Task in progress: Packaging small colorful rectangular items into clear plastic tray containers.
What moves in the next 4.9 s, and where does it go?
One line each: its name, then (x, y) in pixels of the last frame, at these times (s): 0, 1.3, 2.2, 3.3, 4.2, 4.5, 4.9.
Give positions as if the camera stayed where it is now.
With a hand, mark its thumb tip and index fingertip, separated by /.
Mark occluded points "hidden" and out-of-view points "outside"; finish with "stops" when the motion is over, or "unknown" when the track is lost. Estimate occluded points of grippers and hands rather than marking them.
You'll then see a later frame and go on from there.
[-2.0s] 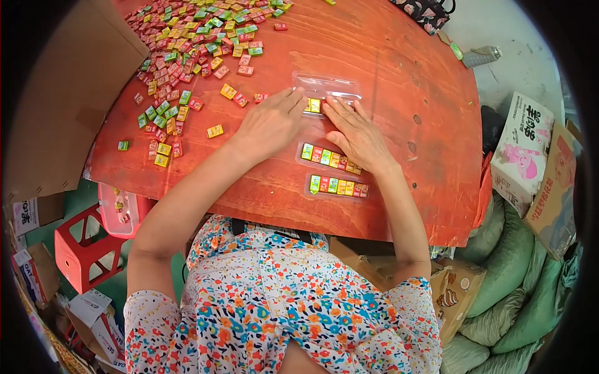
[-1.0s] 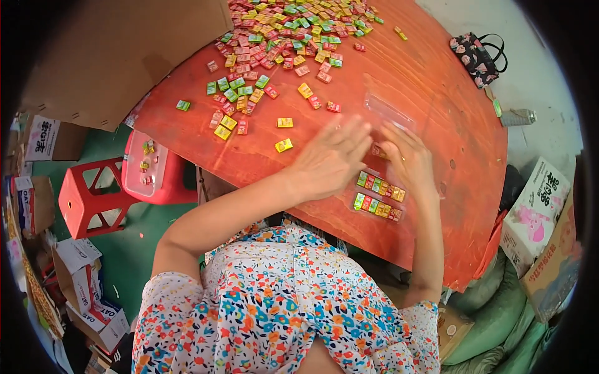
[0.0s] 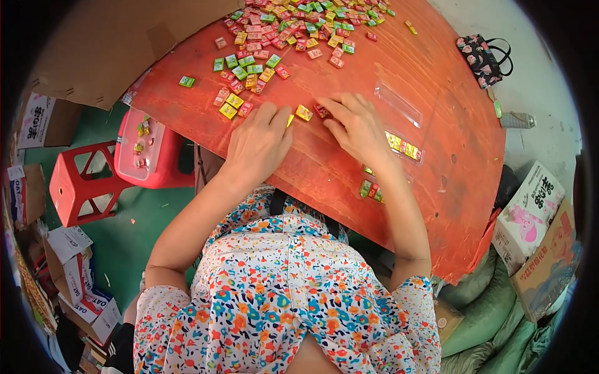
yellow wrapped candy: (289, 120) hidden hidden (292, 152) stops
orange-yellow wrapped candy: (304, 113) (304, 113) (304, 113) (304, 113) (304, 113) (303, 146) (303, 146)
red wrapped candy: (322, 110) (353, 124) (325, 132) (329, 141) stops
green wrapped candy: hidden hidden (318, 117) (343, 141) (337, 145) stops
pink wrapped candy: hidden hidden (287, 120) (273, 159) (277, 148) (277, 149) hidden
left hand: (287, 130)/(285, 113) (312, 138)/(303, 131) (300, 156)/(295, 141) (272, 164)/(272, 149) (278, 163)/(276, 132) (280, 162)/(280, 135) (284, 160)/(283, 141)
right hand: (329, 118)/(325, 100) (343, 92)/(353, 75) (332, 140)/(328, 124) (347, 147)/(341, 128) (338, 159)/(338, 127) stops

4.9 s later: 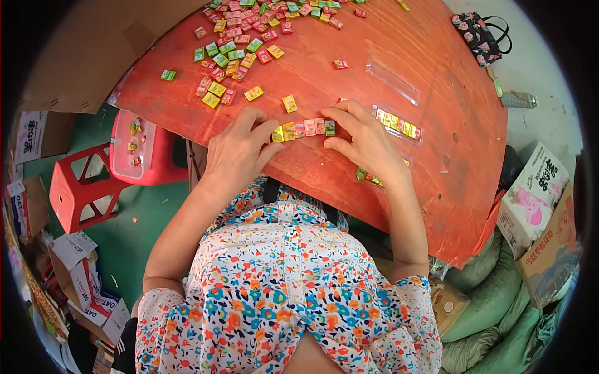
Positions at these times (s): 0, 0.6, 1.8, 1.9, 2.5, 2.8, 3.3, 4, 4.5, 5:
orange-yellow wrapped candy: (289, 131) (289, 130) (288, 131) (288, 131) (288, 131) (288, 131) (315, 122) (386, 77) hidden hidden
red wrapped candy: (319, 126) (320, 126) (320, 128) (320, 128) (320, 126) (319, 125) (361, 106) (405, 88) hidden hidden
pink wrapped candy: (310, 127) (309, 127) (310, 128) (310, 128) (310, 127) (310, 127) (332, 122) (398, 84) hidden hidden
pink wrapped candy: (299, 129) (299, 129) (300, 130) (300, 130) (300, 129) (300, 128) (321, 123) (391, 81) hidden hidden
green wrapped candy: (329, 128) (330, 127) (330, 130) (330, 130) (329, 127) (329, 126) (369, 108) (411, 91) hidden hidden
red wrapped candy: hidden hidden hidden hidden (265, 137) (272, 136) (326, 101) (381, 72) hidden hidden
left hand: (274, 147)/(272, 127) (276, 143)/(272, 127) (229, 104)/(220, 74) (234, 118)/(226, 87) (257, 148)/(252, 131) (276, 151)/(273, 120) (307, 131)/(307, 115) (366, 87)/(375, 61) (378, 111)/(382, 65) (374, 112)/(383, 68)
right hand: (328, 144)/(326, 112) (328, 142)/(325, 111) (277, 86)/(268, 74) (279, 98)/(270, 86) (286, 143)/(285, 123) (328, 136)/(326, 108) (334, 132)/(336, 113) (402, 97)/(408, 83) (383, 101)/(391, 73) (381, 100)/(393, 73)

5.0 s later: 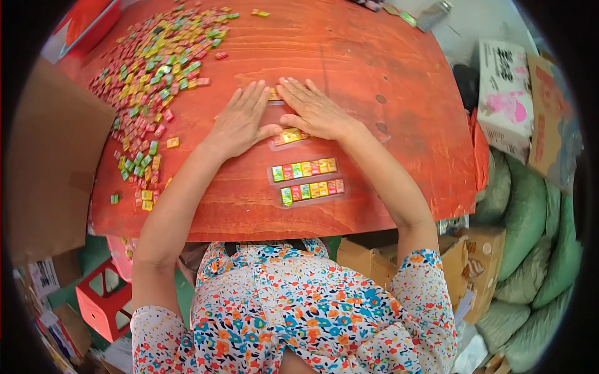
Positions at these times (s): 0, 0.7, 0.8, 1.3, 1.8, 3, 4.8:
clear tray filled with colorful candies: (313, 192) (309, 189) (303, 194) (303, 166) (308, 133) (273, 99) hidden
clear tray filled with colorful candies: (304, 169) (304, 169) (304, 169) (303, 173) (309, 139) (275, 103) hidden
clear tray of yellow and red candies: (294, 136) (294, 136) (294, 136) (294, 136) (308, 141) (270, 105) hidden
clear plastic tray: (274, 95) (272, 100) (272, 100) (272, 100) (272, 100) (272, 107) hidden
left hand: (279, 132)/(265, 87) (272, 189)/(258, 182) (276, 195)/(263, 188) (272, 172)/(261, 165) (280, 134)/(268, 128) (238, 94)/(235, 98) (369, 192)/(374, 163)
right hand: (281, 116)/(279, 83) (340, 169)/(346, 158) (334, 185)/(341, 174) (331, 154)/(336, 140) (337, 120)/(340, 112) (293, 93)/(295, 102) (478, 124)/(481, 125)

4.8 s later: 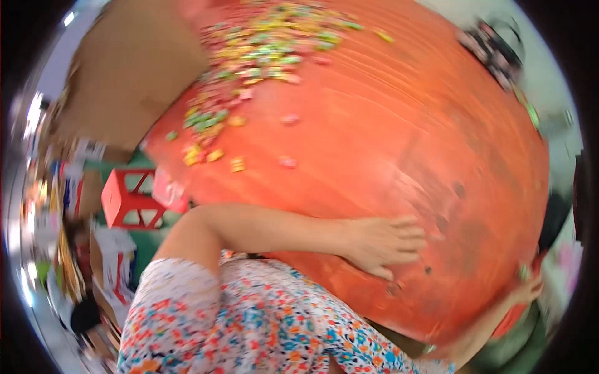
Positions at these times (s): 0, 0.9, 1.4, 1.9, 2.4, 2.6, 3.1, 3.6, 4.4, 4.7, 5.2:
large cardboard box of clear trays: (131, 79) (131, 79) (131, 79) (115, 66) (104, 83) (112, 75) (100, 83) (93, 94) (99, 89) (85, 97) (85, 97)
clear plastic tray: hidden hidden hidden hidden hidden hidden hidden (95, 65) (71, 66) (60, 65) hidden
right hand: (538, 269)/(540, 272) (230, 103)/(229, 82) (118, 61)/(92, 42) (97, 78)/(90, 72) (96, 119)/(94, 117) (116, 126)/(107, 126) (104, 137)/(102, 138) (104, 149)/(103, 149) (81, 84)/(77, 83) (146, 158)/(134, 141) (238, 102)/(236, 94)

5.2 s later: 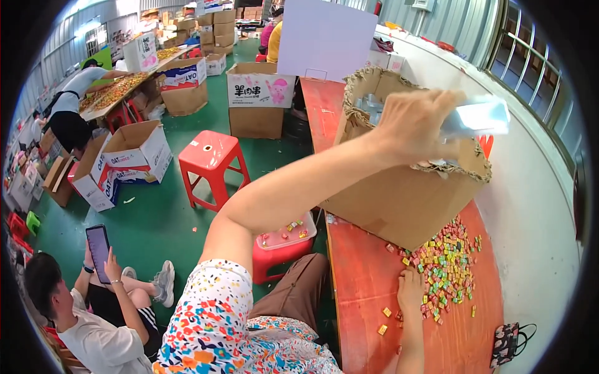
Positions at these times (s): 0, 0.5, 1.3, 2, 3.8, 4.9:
large cardboard box of clear trays: (407, 173) (401, 170) (385, 155) (392, 147) (419, 148) (415, 163)
left hand: (450, 137)/(451, 94) (379, 123)/(346, 79) (381, 98)/(381, 83) (397, 122)/(384, 108) (396, 95)/(360, 61) (370, 94)/(349, 56)
right hand: (396, 278)/(402, 273) (506, 183)/(492, 165) (381, 153)/(395, 132) (408, 204)/(412, 200) (443, 201)/(452, 193) (438, 191)/(438, 185)

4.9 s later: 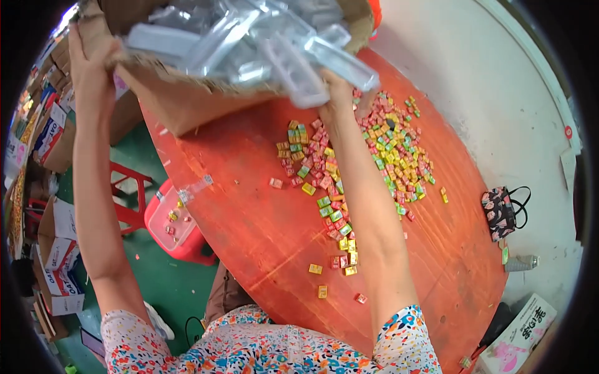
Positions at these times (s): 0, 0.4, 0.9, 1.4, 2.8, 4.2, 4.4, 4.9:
large cardboard box of clear trays: (229, 56) (212, 65) (233, 74) (213, 53) (190, 75) (173, 69) stops
clear plastic tray: hidden hidden hidden hidden (327, 255) (347, 207) (382, 222) (384, 252)
left hand: (104, 43)/(73, 32) (95, 46)/(79, 37) (81, 57)/(77, 51) (125, 56)/(117, 47) (235, 130)/(188, 124) (276, 193)/(253, 153) (266, 186)/(250, 153) (257, 189)/(244, 163)
right hand: (304, 66)/(301, 59) (300, 53)/(297, 45) (283, 73)/(274, 66) (256, 81)/(257, 74) (311, 91)/(314, 84) (343, 239)/(344, 227) (392, 240)/(397, 228) (400, 274)/(402, 266)

